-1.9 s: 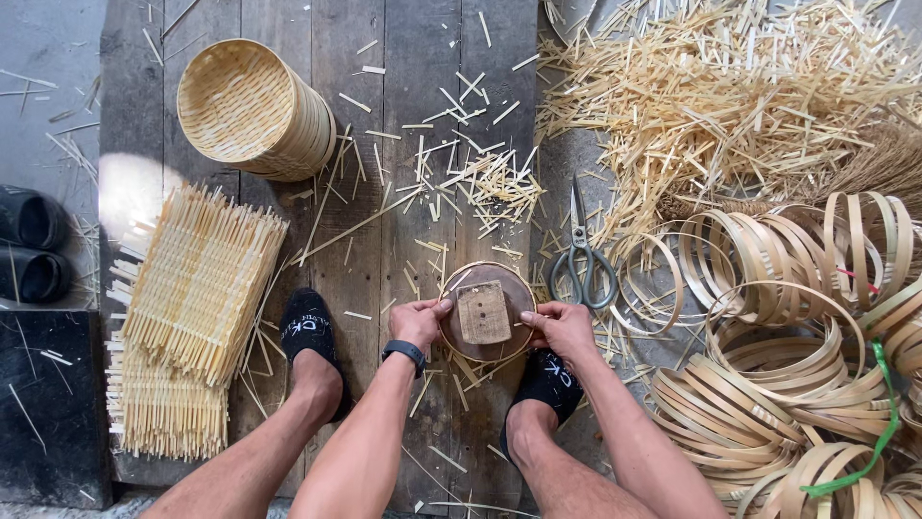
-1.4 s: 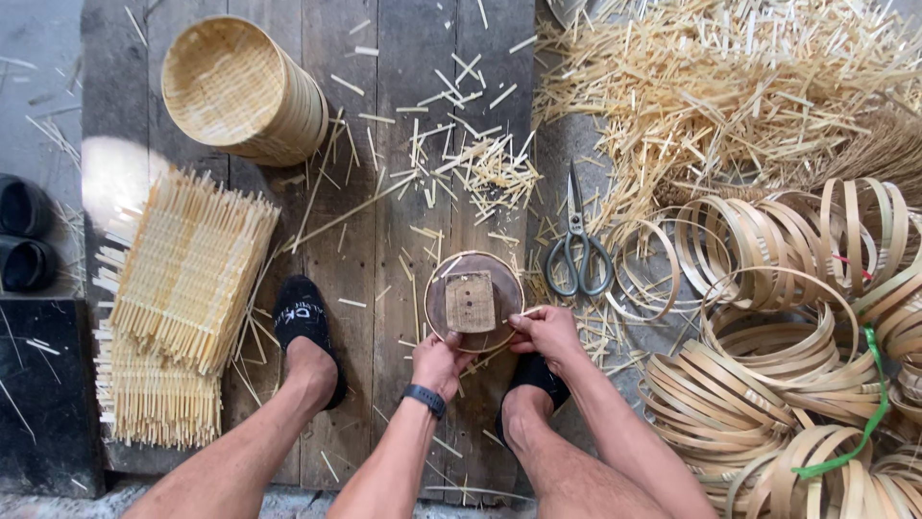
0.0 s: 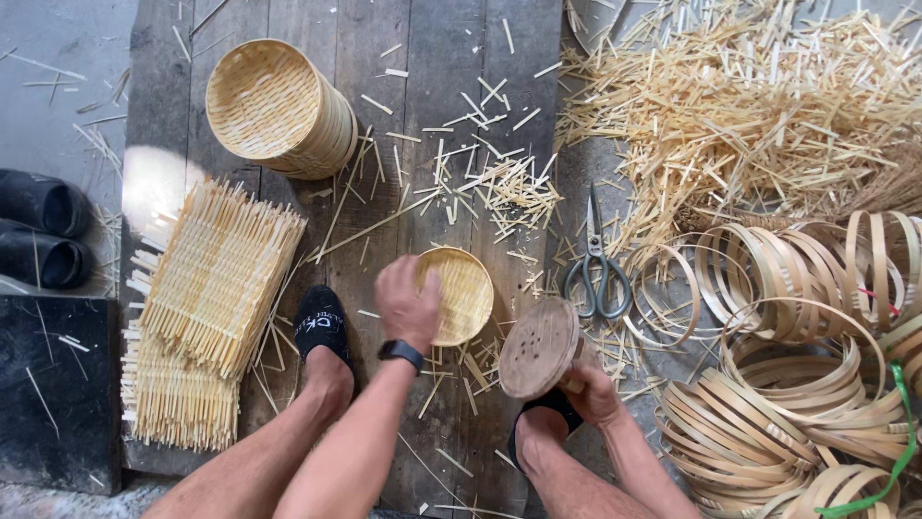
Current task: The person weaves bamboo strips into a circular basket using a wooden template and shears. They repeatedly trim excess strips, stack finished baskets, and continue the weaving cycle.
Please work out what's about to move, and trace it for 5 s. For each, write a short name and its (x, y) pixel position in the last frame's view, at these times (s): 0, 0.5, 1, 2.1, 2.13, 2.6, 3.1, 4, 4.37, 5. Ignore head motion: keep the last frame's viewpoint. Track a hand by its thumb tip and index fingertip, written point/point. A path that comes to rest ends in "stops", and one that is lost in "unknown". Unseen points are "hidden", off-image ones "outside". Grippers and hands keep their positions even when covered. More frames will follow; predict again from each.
round wooden mold with block handle: (542, 350) (539, 348) (545, 340) (476, 300) (480, 299) (477, 297) (477, 297) hidden hidden hidden
small round woven basket: (451, 296) (402, 196) (254, 96) stops
woven bamboo mat: (220, 274) (220, 274) (220, 274) (220, 274) (220, 274) (224, 282) (325, 211) (483, 292) (484, 308) (484, 308)
bamboo hoop: (661, 296) (661, 296) (661, 296) (661, 296) (661, 296) (661, 296) (661, 296) (661, 296) (710, 302) (634, 334)
left hand: (434, 273)/(415, 258) (395, 257)/(409, 239) (278, 155)/(298, 143) (409, 275)/(401, 260) (383, 273)/(370, 255) (263, 294)/(233, 271) (341, 302)/(341, 270) (438, 287)/(420, 269) (411, 260)/(354, 228) (544, 380)/(572, 335)
right hand: (567, 365)/(550, 337) (567, 363)/(552, 344) (576, 354)/(557, 345) (528, 325)/(522, 318) (529, 327)/(523, 322) (542, 340)/(533, 335) (565, 306)/(530, 304) (555, 292)/(580, 275) (751, 298)/(743, 291) (704, 359)/(709, 324)

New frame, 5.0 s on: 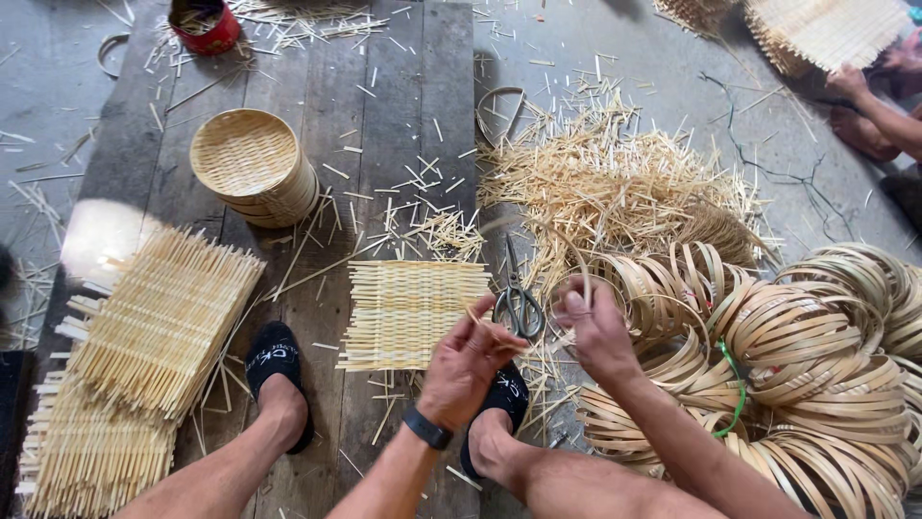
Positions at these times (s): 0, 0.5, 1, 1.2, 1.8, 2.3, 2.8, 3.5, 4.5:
bamboo hoop: (530, 280) (508, 404) (496, 391) (446, 288) (451, 334) (452, 332) (442, 323) stops
left hand: (480, 327)/(494, 302) (446, 279)/(467, 345) (412, 275)/(431, 338) (367, 264)/(395, 269) (393, 279)/(403, 302) (400, 282)/(401, 308) (387, 279)/(393, 301) (395, 313)/(396, 299) (395, 316)/(392, 311)
right hand: (569, 290)/(570, 279) (469, 355)/(465, 335) (438, 337)/(439, 320) (518, 269)/(495, 277) (504, 274)/(505, 314) (504, 277)/(505, 311) (500, 285)/(485, 301) (481, 313)/(485, 304) (481, 312)/(484, 306)

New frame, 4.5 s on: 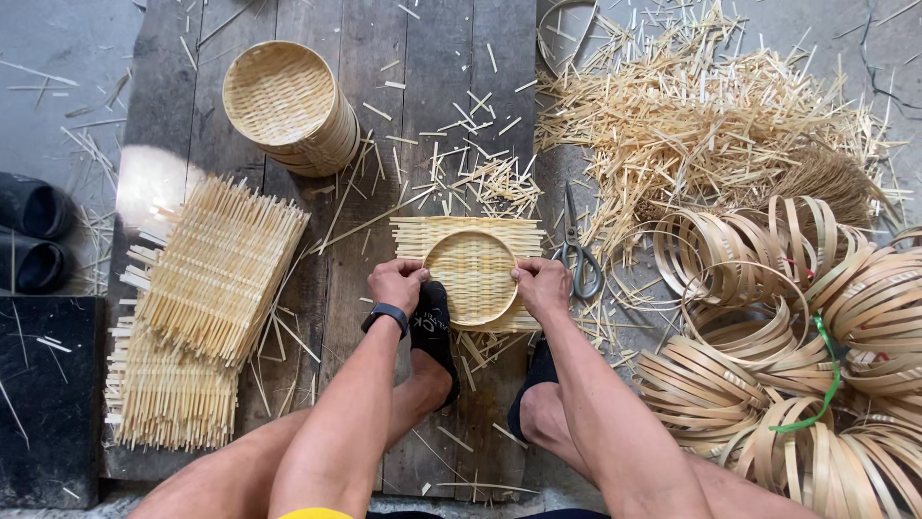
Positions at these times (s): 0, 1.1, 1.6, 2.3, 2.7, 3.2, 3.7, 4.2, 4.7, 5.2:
round wooden mold with block handle: hidden hidden hidden hidden hidden (482, 248) (481, 292) (485, 284) (488, 287) (499, 291)
woven bamboo mat: (470, 274) (466, 238) (467, 228) (464, 244) (462, 257) (503, 277) (502, 282) (500, 274) (500, 275) (509, 280)
bamboo hoop: (470, 277) (475, 262) (470, 250) (465, 265) (463, 273) (486, 271) (481, 292) (483, 285) (485, 288) (496, 293)
large metal shears: (573, 249) (573, 249) (573, 249) (573, 249) (573, 249) (573, 249) (576, 273) (583, 287) (561, 331) (551, 301)
left hand: (424, 272)/(420, 267) (464, 220)/(466, 215) (465, 216)/(465, 217) (463, 216)/(458, 229) (461, 215)/(450, 242) (493, 300)/(483, 288) (503, 324)/(454, 268) (496, 316)/(475, 251) (496, 318)/(477, 258) (508, 321)/(492, 263)
right hand: (516, 272)/(520, 264) (449, 309)/(446, 252) (466, 257)/(466, 232) (490, 202)/(483, 210) (478, 218)/(481, 242) (670, 267)/(668, 273) (568, 313)/(589, 292) (568, 320)/(574, 315) (541, 333)/(556, 343) (573, 311)/(583, 305)

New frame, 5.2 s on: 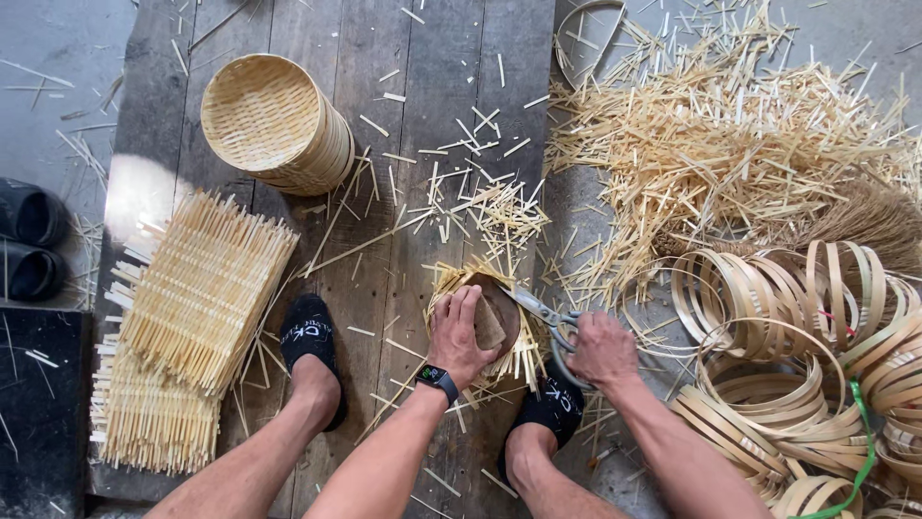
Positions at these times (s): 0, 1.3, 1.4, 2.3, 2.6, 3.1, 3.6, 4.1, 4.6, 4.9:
round wooden mold with block handle: (486, 317) (486, 318) (484, 323) (476, 326) (476, 327) (466, 323) (473, 326) (470, 328) stops
woven bamboo mat: (483, 320) (483, 320) (481, 323) (473, 325) (473, 324) (466, 320) (470, 326) (469, 328) (469, 333) (464, 335)
bamboo hoop: (481, 319) (483, 319) (481, 323) (473, 326) (473, 326) (463, 323) (469, 326) (469, 328) (469, 333) (464, 335)
large metal shears: (550, 323) (544, 309) (554, 318) (548, 319) (557, 320) (548, 320) (556, 318) (556, 318) (551, 329) (587, 304)
left hand: (495, 348)/(477, 286) (479, 349)/(497, 293) (468, 354)/(499, 305) (472, 362)/(483, 303) (468, 361)/(486, 306) (463, 370)/(483, 295) (465, 361)/(480, 302) (488, 373)/(488, 313) (471, 381)/(496, 336) (494, 356)/(462, 315)
right hand: (574, 337)/(586, 329) (560, 326)/(579, 316) (573, 323)/(587, 320) (560, 324)/(576, 319) (578, 327)/(585, 328) (570, 329)/(578, 325) (575, 327)/(584, 324) (580, 330)/(590, 326) (580, 330)/(580, 326) (572, 323)/(610, 321)

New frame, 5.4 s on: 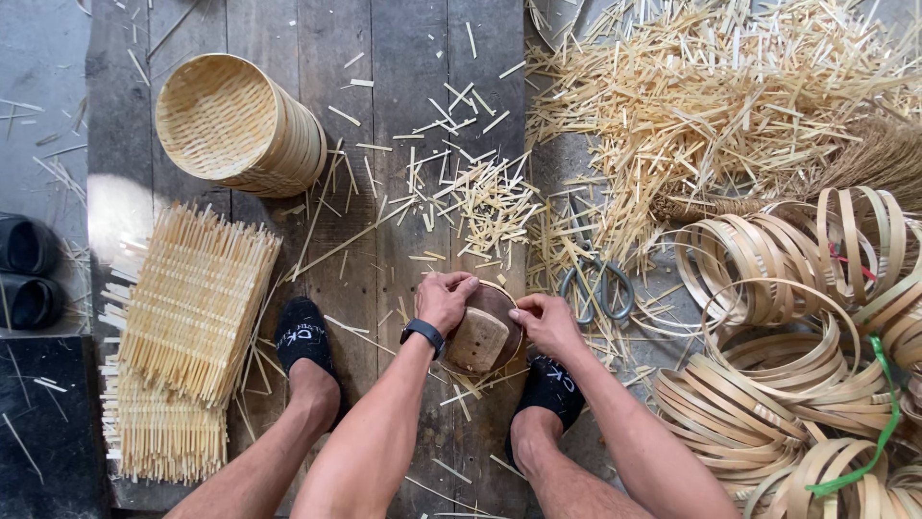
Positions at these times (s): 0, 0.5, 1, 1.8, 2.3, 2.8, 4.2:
round wooden mold with block handle: (478, 330) (482, 327) (475, 333) (475, 312) (491, 310) (517, 326) (514, 358)
woven bamboo mat: (478, 327) (482, 326) (476, 330) (476, 310) (480, 297) (446, 300) (206, 110)
bamboo hoop: (478, 327) (482, 326) (476, 330) (476, 310) (480, 297) (446, 300) (206, 110)
left hand: (475, 280)/(466, 280) (470, 268)/(466, 265) (436, 320)/(432, 315) (456, 342)/(461, 337) (463, 310)/(466, 284) (403, 270)/(419, 288) (227, 175)/(240, 158)
right hand: (513, 313)/(517, 307) (518, 313)/(524, 312) (517, 329)/(520, 324) (508, 335)/(505, 336) (481, 332)/(505, 296) (539, 331)/(521, 311) (550, 357)/(531, 334)

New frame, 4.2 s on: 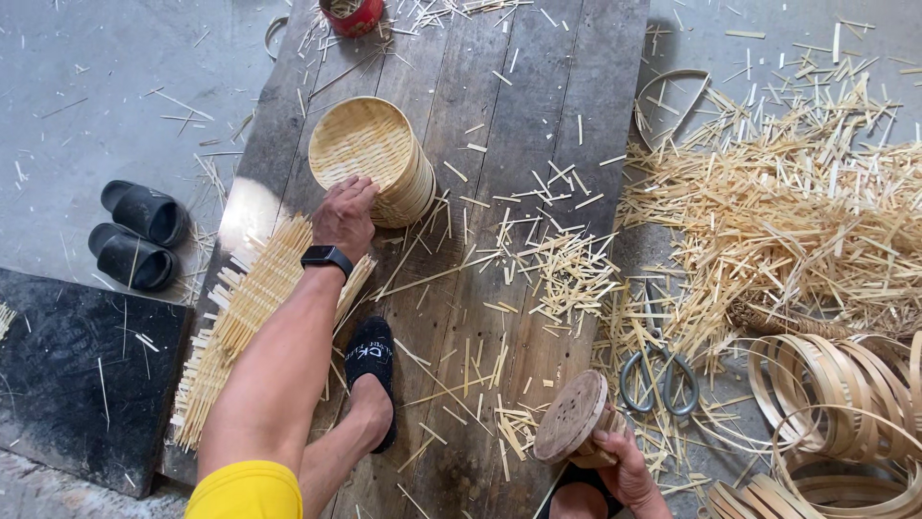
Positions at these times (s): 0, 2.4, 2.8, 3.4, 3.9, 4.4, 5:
round wooden mold with block handle: (575, 418) (517, 379) hidden hidden hidden hidden hidden
woven bamboo mat: (274, 288) (470, 270) (540, 367) (544, 360) (556, 379) stops
bamboo hoop: hidden hidden (878, 480) (878, 480) (914, 502) (768, 498) outside
left hand: (363, 198)/(376, 187) (434, 352)/(458, 336) (504, 395)/(492, 356) (489, 346)/(481, 337) (485, 329)/(441, 288) (721, 510)/(737, 455) (599, 381)/(585, 477)
right hand: (604, 433)/(586, 406) (641, 375)/(592, 365) (584, 383)/(588, 370) (618, 374)/(628, 362) (814, 498)/(844, 497) (763, 504)/(767, 500) (611, 509)/(619, 491)

